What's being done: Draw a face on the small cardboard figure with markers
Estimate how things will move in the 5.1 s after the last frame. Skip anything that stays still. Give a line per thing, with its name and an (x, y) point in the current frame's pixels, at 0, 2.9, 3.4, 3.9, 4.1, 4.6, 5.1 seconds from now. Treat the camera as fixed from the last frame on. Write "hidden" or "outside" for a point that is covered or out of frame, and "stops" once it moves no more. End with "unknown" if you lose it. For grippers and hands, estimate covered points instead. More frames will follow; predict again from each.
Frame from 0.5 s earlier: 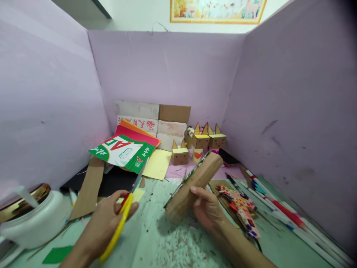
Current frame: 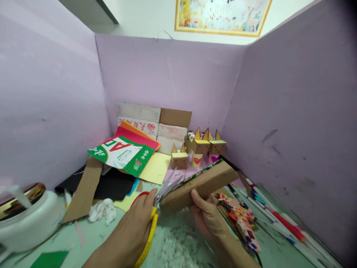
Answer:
brown cardboard tube: (198, 186) hidden (179, 196) (171, 194) (173, 196) (164, 201) (176, 198)
red and yellow scissors: (154, 205) hidden (119, 204) stops

